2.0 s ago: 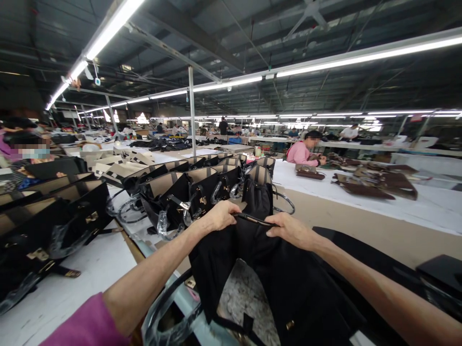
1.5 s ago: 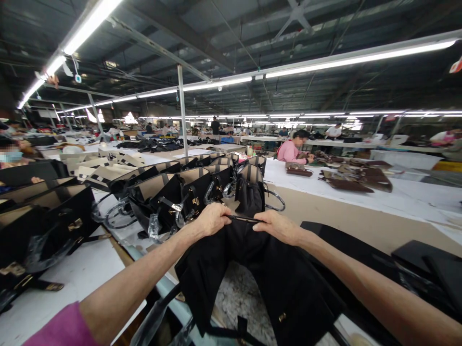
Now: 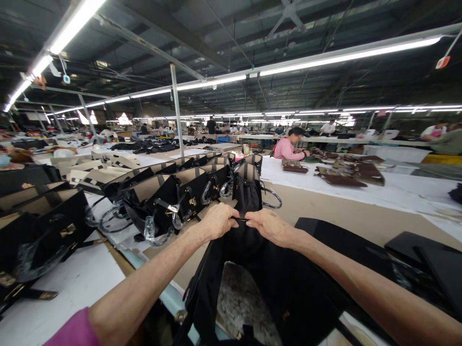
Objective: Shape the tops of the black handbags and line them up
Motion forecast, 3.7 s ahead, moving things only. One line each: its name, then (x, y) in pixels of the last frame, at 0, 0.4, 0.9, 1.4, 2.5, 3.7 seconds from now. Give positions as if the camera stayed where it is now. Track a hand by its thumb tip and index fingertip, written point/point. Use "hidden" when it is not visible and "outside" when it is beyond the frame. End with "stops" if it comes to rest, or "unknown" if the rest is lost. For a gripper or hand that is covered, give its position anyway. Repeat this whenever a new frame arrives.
black handbag with tan lining: (256, 279) (254, 277) (253, 276) (254, 277) (233, 270) (233, 268)
left hand: (237, 226)/(240, 223) (236, 223)/(243, 222) (237, 222)/(243, 222) (229, 218)/(232, 215) (202, 225)/(199, 228) (205, 224)/(203, 227)
right hand: (247, 221)/(250, 227) (241, 229)/(247, 225) (243, 222)/(250, 226) (240, 218)/(246, 225) (238, 233)/(242, 225) (224, 217)/(231, 219)

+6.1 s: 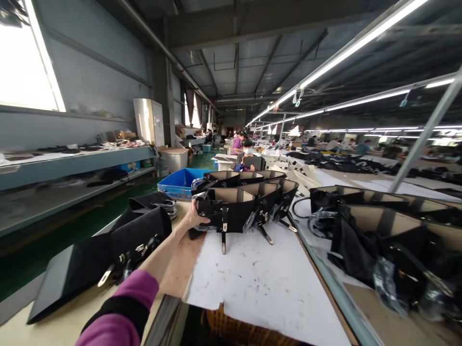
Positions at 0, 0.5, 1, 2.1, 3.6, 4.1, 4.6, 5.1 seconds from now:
black handbag with tan lining: hidden (241, 229) (385, 319) hidden hidden hidden hidden hidden

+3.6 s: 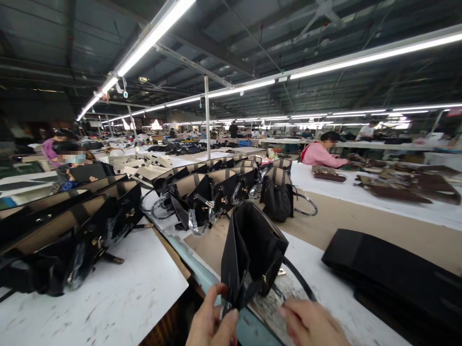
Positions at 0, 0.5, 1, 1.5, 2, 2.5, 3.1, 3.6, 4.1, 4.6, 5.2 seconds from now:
black handbag with tan lining: (251, 255) (249, 258) (279, 280) (275, 286) (272, 282) (269, 278) (269, 278) (270, 275) (269, 274) (269, 272) (269, 278)
right hand: (282, 298)/(280, 303) (273, 248)/(268, 229) (292, 257)/(280, 235) (317, 267)/(293, 237) (313, 256)/(292, 235) (301, 241)/(298, 240) (299, 233)/(298, 237) (296, 230)/(293, 235) (295, 229)/(294, 234) (282, 224)/(281, 226) (251, 220)/(256, 227)

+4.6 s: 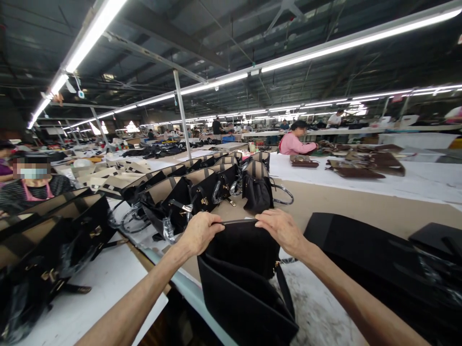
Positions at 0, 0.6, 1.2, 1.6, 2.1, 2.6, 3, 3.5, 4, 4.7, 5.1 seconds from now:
black handbag with tan lining: (244, 277) (243, 283) (242, 286) (229, 288) (247, 292) (233, 306) (238, 308) (238, 303) (238, 300) (239, 289) (235, 284)
left hand: (222, 227)/(219, 235) (215, 228)/(219, 229) (214, 228)/(220, 227) (241, 212)/(242, 200) (213, 322)/(197, 264) (200, 301)/(196, 267) (196, 283)/(198, 268) (192, 269)/(198, 273) (194, 268)/(199, 270) (228, 243)/(225, 244) (229, 237)/(225, 241)
right hand: (255, 223)/(256, 223) (224, 223)/(231, 229) (216, 234)/(216, 223) (265, 224)/(255, 222) (264, 230)/(262, 227) (226, 252)/(215, 245) (224, 245)/(227, 252) (228, 243)/(236, 247) (227, 239)/(235, 243) (254, 237)/(253, 217) (266, 231)/(265, 232)

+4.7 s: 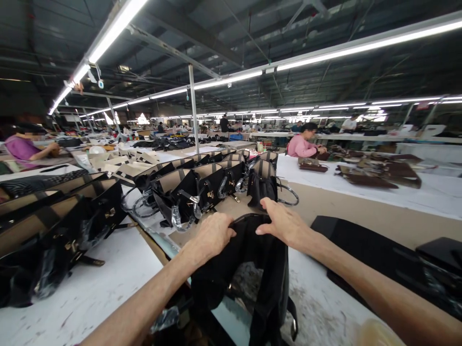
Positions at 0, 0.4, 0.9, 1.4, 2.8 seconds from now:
black handbag with tan lining: (242, 274) (238, 269) (239, 266) (237, 264) (235, 267)
left hand: (234, 232)/(230, 233) (235, 227)/(231, 230) (239, 220)/(237, 226) (239, 222)/(251, 219) (217, 226)/(216, 235)
right hand: (259, 230)/(259, 211) (271, 225)/(269, 227) (272, 225)/(272, 228) (264, 223)/(267, 225) (251, 217)/(258, 225)

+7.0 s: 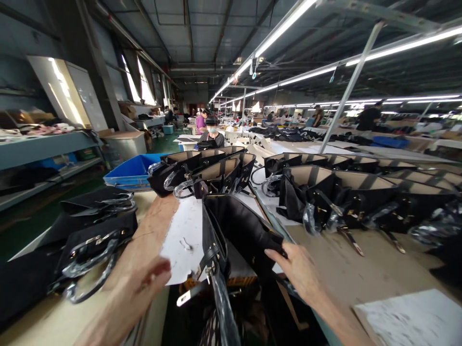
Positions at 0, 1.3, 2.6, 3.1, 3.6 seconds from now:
black handbag with tan lining: (238, 240) (250, 241) (236, 243) stops
right hand: (269, 248)/(278, 260) (288, 243)/(291, 251) (287, 226)/(286, 227) (286, 224)/(283, 216) (286, 222)/(282, 212)

